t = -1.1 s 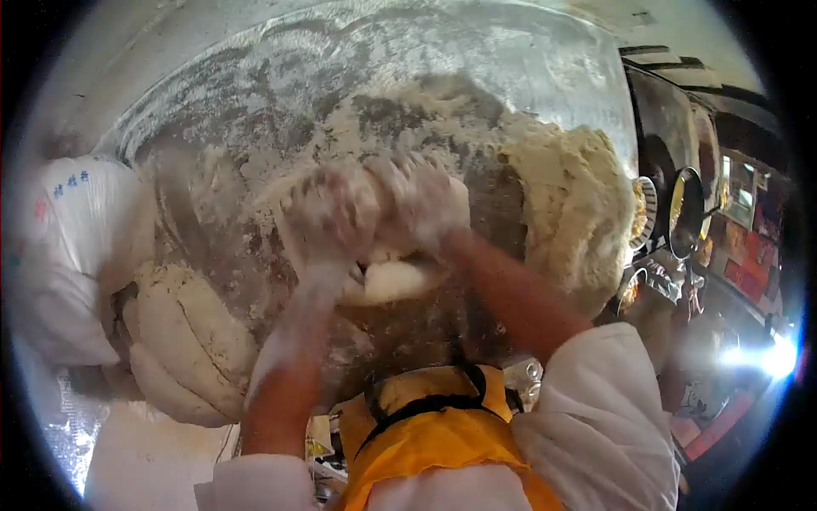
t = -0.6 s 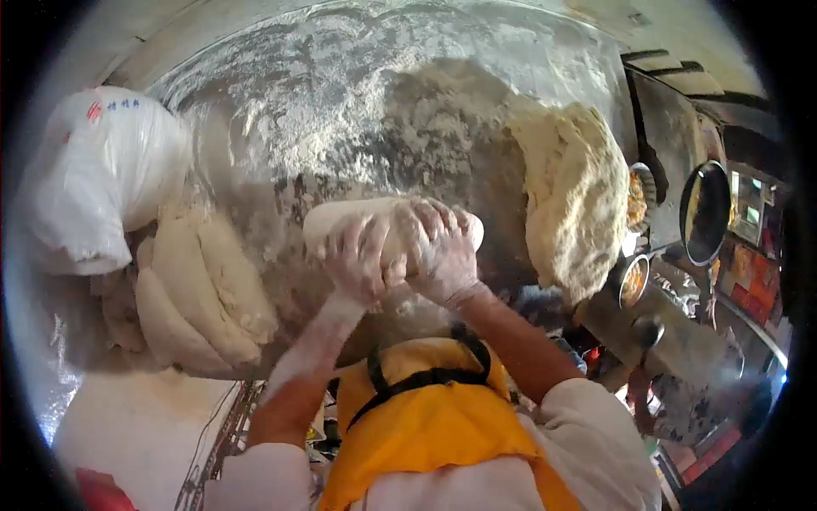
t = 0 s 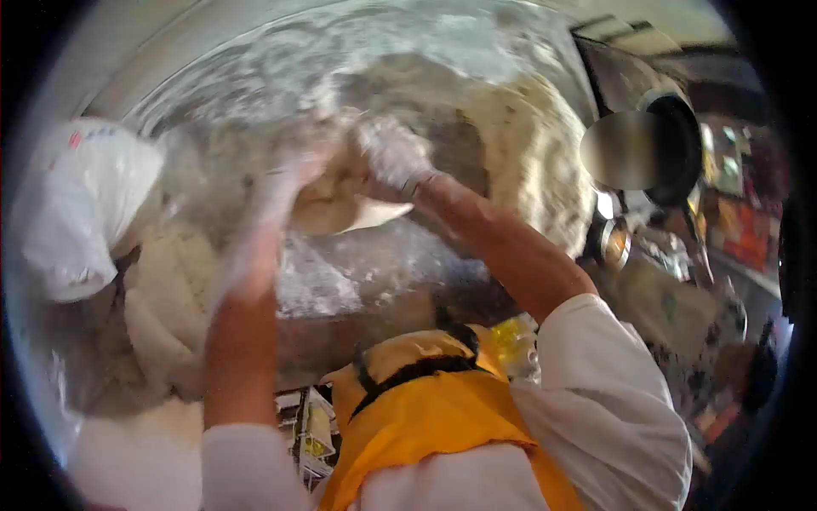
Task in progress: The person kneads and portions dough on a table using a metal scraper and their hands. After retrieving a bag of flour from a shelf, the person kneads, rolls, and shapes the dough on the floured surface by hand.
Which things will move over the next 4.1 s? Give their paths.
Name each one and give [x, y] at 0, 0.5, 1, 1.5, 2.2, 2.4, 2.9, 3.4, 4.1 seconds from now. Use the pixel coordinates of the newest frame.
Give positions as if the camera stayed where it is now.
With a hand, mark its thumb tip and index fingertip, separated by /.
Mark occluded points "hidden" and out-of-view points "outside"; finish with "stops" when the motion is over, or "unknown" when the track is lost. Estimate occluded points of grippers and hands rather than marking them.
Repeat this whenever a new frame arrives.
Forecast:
smooth white dough piece: [351, 185] [344, 172] [338, 202] [331, 157] [317, 215] [302, 181] [317, 207] [321, 181] [316, 207]
left hand: [322, 150]/[328, 121] [349, 190]/[331, 157] [325, 178]/[323, 150] [326, 132]/[312, 103] [326, 267]/[289, 236] [320, 222]/[282, 187] [333, 186]/[273, 154] [335, 155]/[305, 127] [326, 207]/[303, 185]
right hand: [352, 186]/[356, 138] [351, 199]/[347, 152] [352, 234]/[353, 169] [336, 161]/[337, 117] [347, 258]/[316, 234] [330, 204]/[302, 168] [317, 248]/[325, 224] [297, 110]/[319, 84] [322, 221]/[311, 173]

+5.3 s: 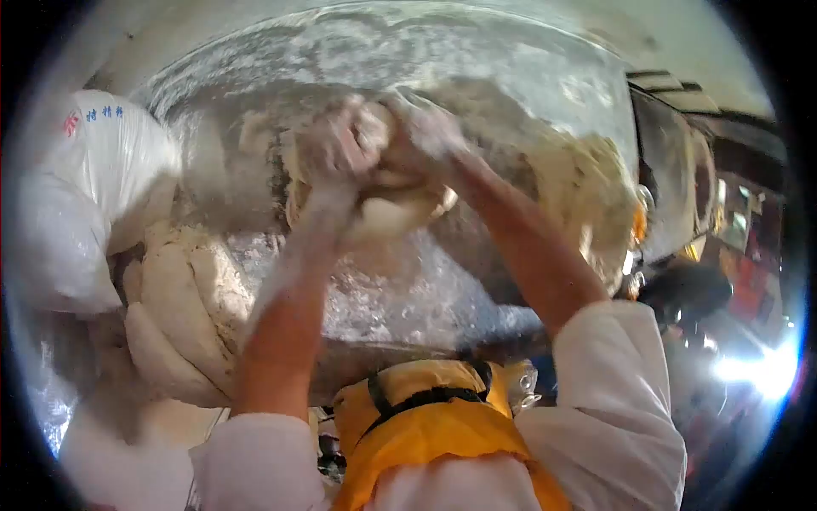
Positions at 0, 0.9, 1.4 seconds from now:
smooth white dough piece: [373, 176] [362, 181] [348, 294]
left hand: [365, 131]/[358, 109] [371, 162]/[358, 123] [333, 322]/[309, 290]
right hand: [379, 157]/[388, 107] [376, 185]/[387, 121] [392, 343]/[387, 320]

